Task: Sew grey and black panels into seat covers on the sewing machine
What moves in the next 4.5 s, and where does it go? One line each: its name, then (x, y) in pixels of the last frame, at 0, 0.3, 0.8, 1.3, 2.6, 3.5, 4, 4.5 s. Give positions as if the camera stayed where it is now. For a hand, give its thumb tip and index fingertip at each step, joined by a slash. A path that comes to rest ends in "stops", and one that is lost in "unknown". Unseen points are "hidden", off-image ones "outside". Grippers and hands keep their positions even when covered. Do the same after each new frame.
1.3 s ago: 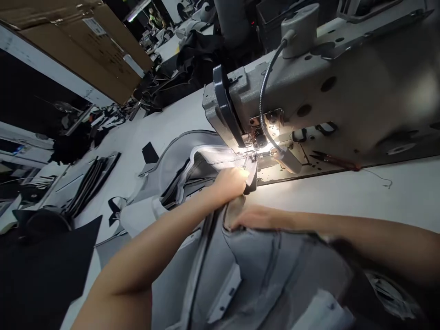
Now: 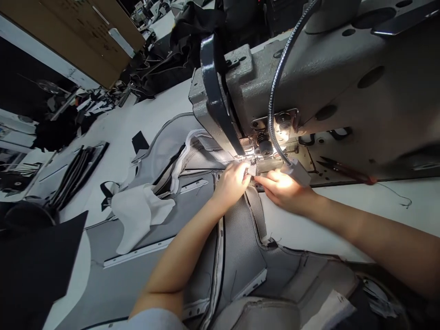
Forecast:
grey and black fabric seat cover: (196, 240) (206, 246) (203, 243) (207, 237) (205, 239) (170, 256) (156, 255) outside
left hand: (246, 173)/(249, 170) (248, 175)/(252, 175) (250, 169)/(253, 173) (250, 169)/(251, 174) (247, 165)/(248, 171) (177, 234)/(179, 220) (184, 243)/(181, 241) outside
right hand: (265, 187)/(254, 180) (262, 188)/(254, 178) (263, 181)/(255, 175) (260, 179)/(255, 169) (261, 178)/(259, 169) (229, 206)/(223, 194) (213, 181)/(204, 170) (149, 299)/(157, 292)

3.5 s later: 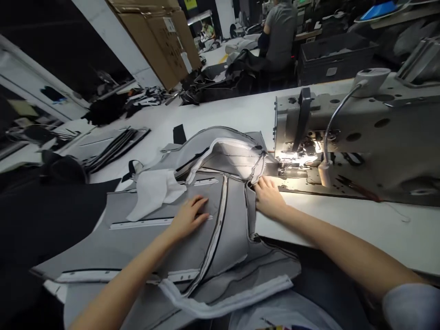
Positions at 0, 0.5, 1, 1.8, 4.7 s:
grey and black fabric seat cover: (199, 225) (192, 219) (109, 236) (204, 191) (208, 171)
left hand: (207, 209)/(209, 199) (212, 217)/(209, 216) (100, 146)/(80, 146) (197, 170)/(194, 155) (257, 186)/(267, 182)
right hand: (254, 197)/(249, 187) (247, 173)/(241, 164) (204, 235)/(203, 237) (254, 179)/(244, 169) (261, 192)/(257, 190)

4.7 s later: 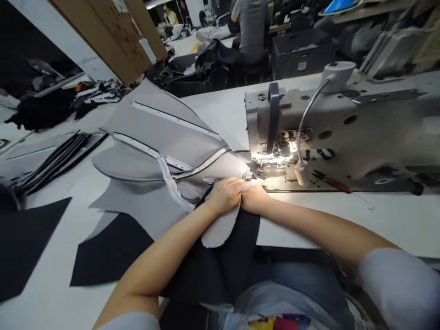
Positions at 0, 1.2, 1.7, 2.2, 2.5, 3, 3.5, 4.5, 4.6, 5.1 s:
grey and black fabric seat cover: (180, 183) (174, 185) (168, 187) (167, 187) (167, 186) (172, 186) (177, 186) (201, 166) stops
left hand: (237, 193)/(248, 187) (229, 197)/(234, 195) (228, 196)/(232, 195) (229, 196)/(234, 194) (228, 195)/(231, 196) (233, 194)/(232, 195) (236, 190)/(235, 191) unknown
right hand: (242, 199)/(239, 196) (246, 188)/(236, 187) (238, 187)/(231, 181) (237, 185)/(230, 175) (240, 215)/(236, 201) (229, 219)/(227, 218) (233, 211)/(230, 209) (257, 208)/(253, 205) (258, 208)/(254, 206) (260, 205)/(256, 203)

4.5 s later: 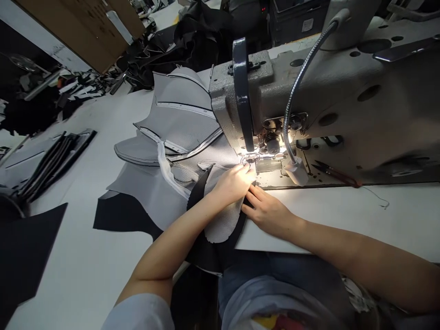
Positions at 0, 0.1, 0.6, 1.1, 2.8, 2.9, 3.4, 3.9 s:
grey and black fabric seat cover: (180, 165) (181, 164) (181, 166) (183, 166) (182, 158) (183, 156) (180, 156) (174, 155)
right hand: (248, 208)/(244, 204) (249, 207)/(245, 204) (251, 204)/(247, 201) (246, 215)/(247, 217) (231, 234)/(233, 214) (231, 230)/(233, 215) (250, 208)/(243, 203) (258, 188)/(248, 180)

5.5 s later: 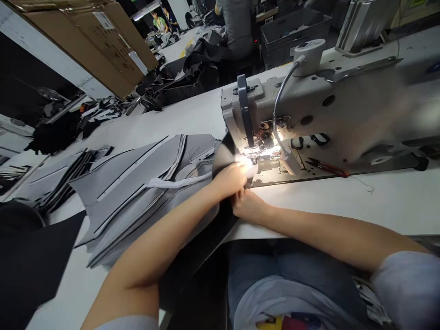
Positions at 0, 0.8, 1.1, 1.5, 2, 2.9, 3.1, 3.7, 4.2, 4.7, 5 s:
grey and black fabric seat cover: (168, 197) (180, 195) (181, 191) (178, 192) (172, 193) (165, 193) (163, 189) (171, 195) (175, 192) (174, 194) (173, 196)
left hand: (245, 179)/(253, 176) (248, 170)/(249, 173) (249, 168)/(250, 168) (250, 169)/(252, 170) (251, 169)/(248, 170) (240, 174)/(235, 180) (249, 174)/(239, 177) (254, 186)/(248, 192) (244, 161)/(247, 164) (250, 170)/(254, 168) (250, 169)/(250, 170)
right hand: (232, 203)/(244, 200) (253, 194)/(246, 185) (252, 193)/(245, 186) (250, 196)/(242, 186) (255, 192)/(247, 184) (258, 167)/(252, 167) (256, 166)/(255, 167) (260, 176)/(258, 174) (263, 182)/(254, 176) (263, 181)/(254, 174) (262, 177)/(254, 172)

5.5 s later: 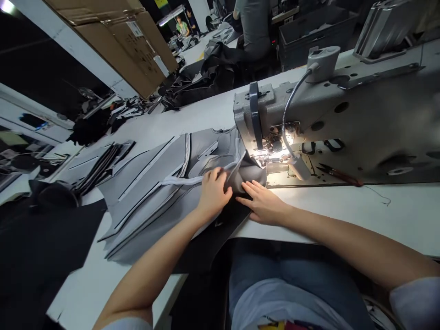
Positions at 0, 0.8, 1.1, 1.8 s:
grey and black fabric seat cover: (180, 194) (177, 220) (179, 215) (188, 210)
left hand: (229, 185)/(227, 175) (266, 194)/(257, 201) (257, 175)/(249, 177) (247, 173)/(262, 169)
right hand: (249, 213)/(237, 198) (252, 227)/(243, 217) (258, 199)/(252, 197) (257, 206)/(249, 198)

